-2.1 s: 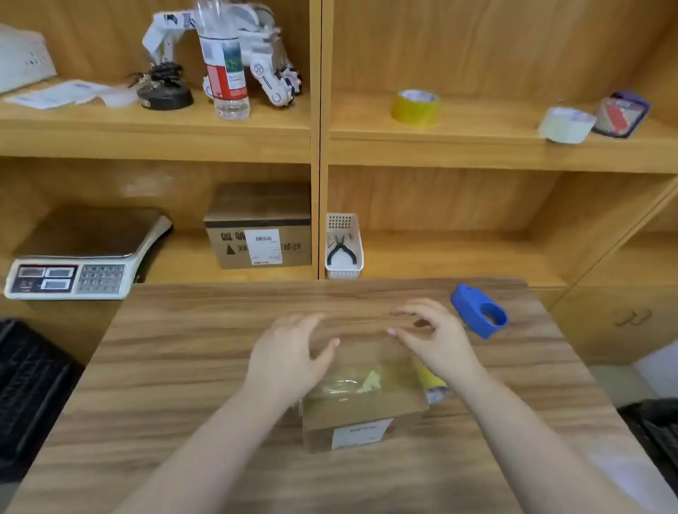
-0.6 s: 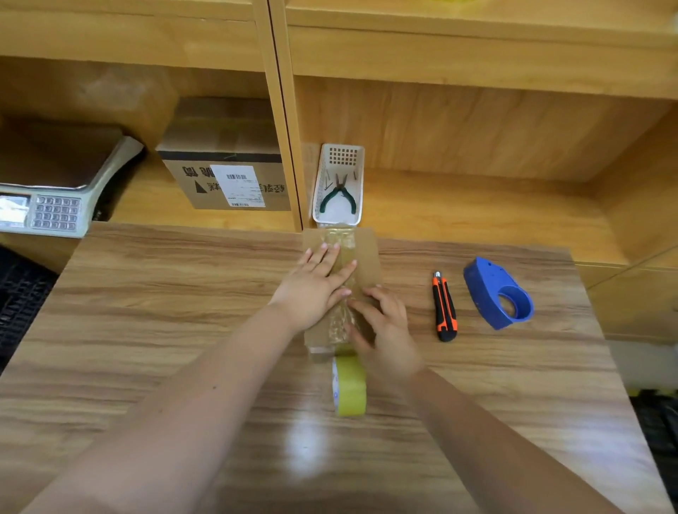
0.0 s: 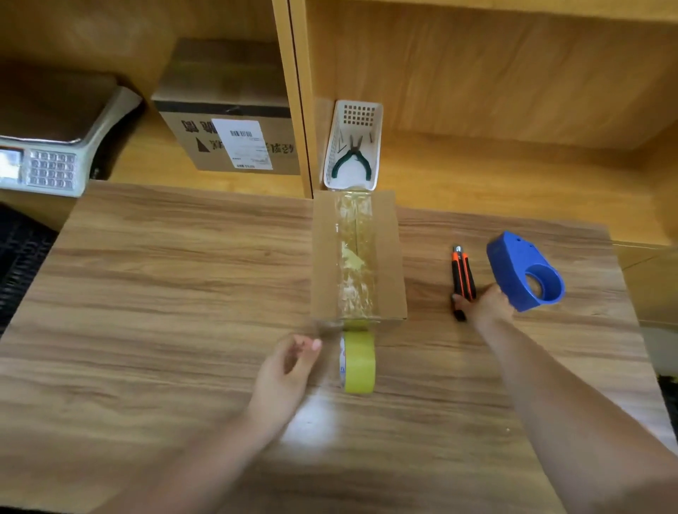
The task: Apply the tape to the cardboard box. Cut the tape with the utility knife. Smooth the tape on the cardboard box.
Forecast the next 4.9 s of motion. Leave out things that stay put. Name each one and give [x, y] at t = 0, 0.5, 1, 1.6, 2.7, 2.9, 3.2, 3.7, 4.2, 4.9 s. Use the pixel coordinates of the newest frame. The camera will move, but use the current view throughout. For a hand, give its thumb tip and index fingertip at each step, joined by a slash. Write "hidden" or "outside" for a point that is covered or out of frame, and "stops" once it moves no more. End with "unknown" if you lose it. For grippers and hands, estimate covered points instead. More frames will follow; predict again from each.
thin yellowish tape roll: [358, 361] [359, 368] [365, 416] [361, 435] [358, 433] [361, 439] [334, 429] [311, 424] [306, 435] [306, 435]
orange and black utility knife: [462, 282] [465, 297] [492, 363] [425, 382] [423, 377] [436, 386] [443, 430] [411, 469] [415, 497] [415, 497]
left hand: [318, 344]/[319, 349] [366, 373]/[367, 367] [371, 406]/[373, 387] [371, 425]/[374, 402] [366, 423]/[368, 405] [366, 430]/[367, 410] [340, 459]/[344, 440] outside/[318, 466] [349, 335]/[356, 289] [366, 351]/[367, 286]
right hand: [452, 297]/[478, 302] [469, 322]/[461, 309] [498, 369]/[508, 375] [418, 386]/[483, 381] [421, 377]/[472, 370] [435, 386]/[485, 379] [453, 433]/[471, 447] [421, 476]/[437, 467] [369, 378]/[402, 290] [361, 346]/[378, 289]

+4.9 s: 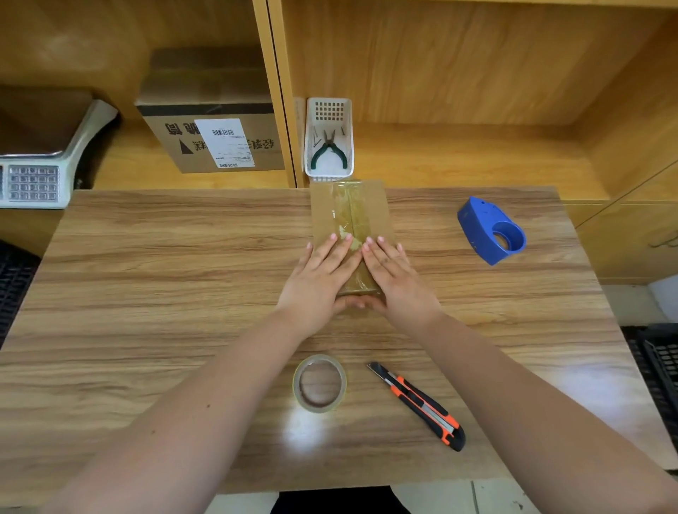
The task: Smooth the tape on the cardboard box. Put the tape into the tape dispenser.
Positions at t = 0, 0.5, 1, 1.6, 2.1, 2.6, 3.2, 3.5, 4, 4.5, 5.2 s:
thin yellowish tape roll: [319, 383] [319, 383] [319, 383] [319, 383] [317, 383] [344, 361] [365, 354] [369, 345] [364, 319] [357, 307] [349, 274]
left hand: [364, 300]/[358, 245] [366, 304]/[360, 239] [351, 291]/[356, 241] [339, 293]/[352, 235] [345, 407]/[336, 366] [350, 375]/[345, 342] [371, 370]/[356, 334] [379, 360]/[358, 326] [368, 342]/[352, 311] [366, 326]/[350, 291] [358, 299]/[340, 283]
right hand: [360, 297]/[368, 247] [360, 297]/[367, 237] [373, 295]/[369, 250] [374, 288]/[370, 234] [359, 400]/[353, 368] [354, 366]/[352, 332] [387, 344]/[386, 330] [391, 336]/[390, 327] [388, 307]/[388, 310] [385, 292]/[386, 291] [382, 280]/[378, 286]

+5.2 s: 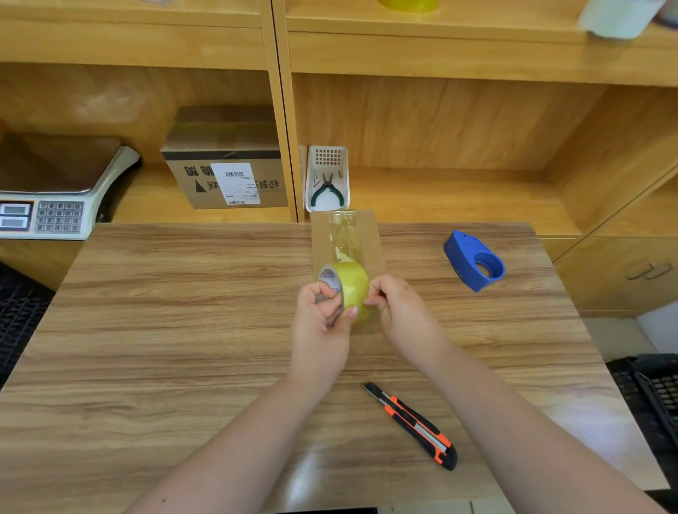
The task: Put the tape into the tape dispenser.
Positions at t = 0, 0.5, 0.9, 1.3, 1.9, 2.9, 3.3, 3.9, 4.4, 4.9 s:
thin yellowish tape roll: [344, 289] [353, 276] [351, 271] [346, 259] [343, 254] [339, 260] [342, 260] stops
left hand: [352, 312]/[336, 297] [361, 303]/[341, 282] [363, 299]/[349, 281] [363, 289]/[350, 280] [356, 286]/[342, 276] [352, 284]/[334, 274] [355, 285]/[337, 269] [359, 288]/[340, 277] [362, 288]/[341, 278] [359, 279]/[337, 263]
right hand: [373, 296]/[369, 300] [374, 279]/[372, 269] [378, 268]/[378, 267] [382, 258]/[377, 260] [372, 256]/[373, 249] [378, 259]/[374, 260] [374, 261]/[371, 247] [376, 261]/[379, 257] [383, 257]/[381, 256] [378, 248]/[378, 254]

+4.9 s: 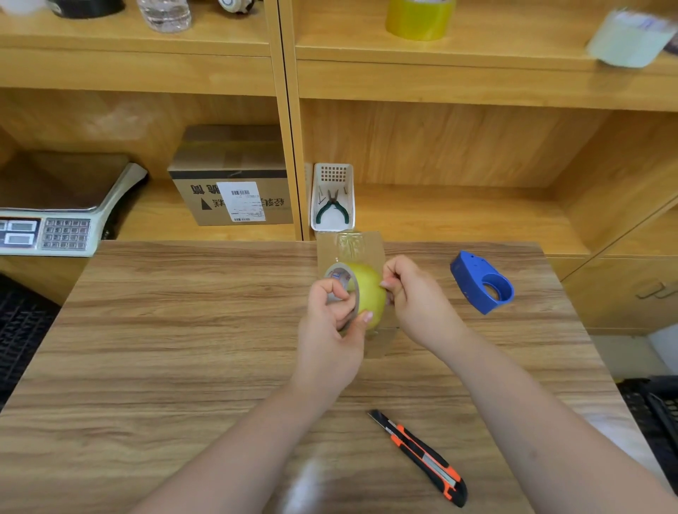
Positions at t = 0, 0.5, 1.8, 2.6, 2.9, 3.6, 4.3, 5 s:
thin yellowish tape roll: [354, 296] [360, 303] [379, 329] [363, 331] [364, 339] [418, 287] [426, 213] [350, 187]
left hand: [367, 312]/[345, 297] [371, 320]/[353, 305] [411, 357]/[389, 294] [377, 310]/[372, 292] [375, 262]/[376, 269] [394, 141]/[396, 190] [452, 56]/[447, 98] [379, 72]/[367, 2]
right hand: [387, 278]/[387, 286] [379, 294]/[381, 265] [391, 290]/[396, 297] [394, 272]/[397, 276] [399, 251]/[404, 245] [436, 130]/[495, 40] [478, 63]/[480, 34] [395, 66]/[389, 67]

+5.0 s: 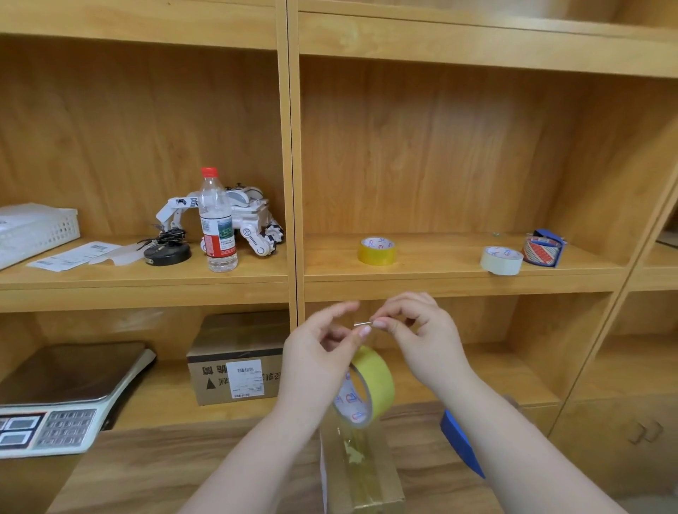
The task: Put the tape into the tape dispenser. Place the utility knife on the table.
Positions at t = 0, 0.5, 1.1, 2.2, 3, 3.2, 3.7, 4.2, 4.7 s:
thin yellowish tape roll: [363, 387] [354, 388] [406, 387] [523, 434] [519, 445] [523, 441] stops
left hand: [369, 328]/[360, 302] [345, 349]/[319, 331] [408, 385]/[391, 357] [527, 435]/[518, 399] [524, 442]/[507, 407] [504, 422]/[484, 398] [456, 449]/[459, 437] outside/[450, 504] outside
right hand: [374, 320]/[372, 324] [354, 329]/[353, 334] [408, 346]/[412, 352] [526, 441]/[534, 402] [525, 451]/[533, 413] [532, 453]/[530, 413] [504, 470]/[490, 441] outside outside

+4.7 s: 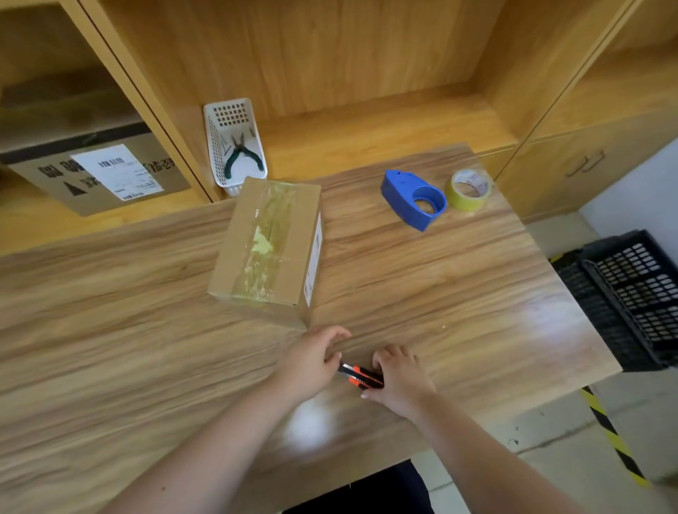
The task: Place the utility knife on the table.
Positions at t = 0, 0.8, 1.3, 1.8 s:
orange and black utility knife: [369, 378] [411, 250] [398, 222] [383, 209]
left hand: [337, 354]/[352, 336] [371, 255]/[380, 238] [371, 218]/[376, 204] [374, 225]/[377, 214]
right hand: [363, 393]/[376, 368] [405, 242]/[399, 247] [396, 224]/[383, 216] [380, 219]/[382, 215]

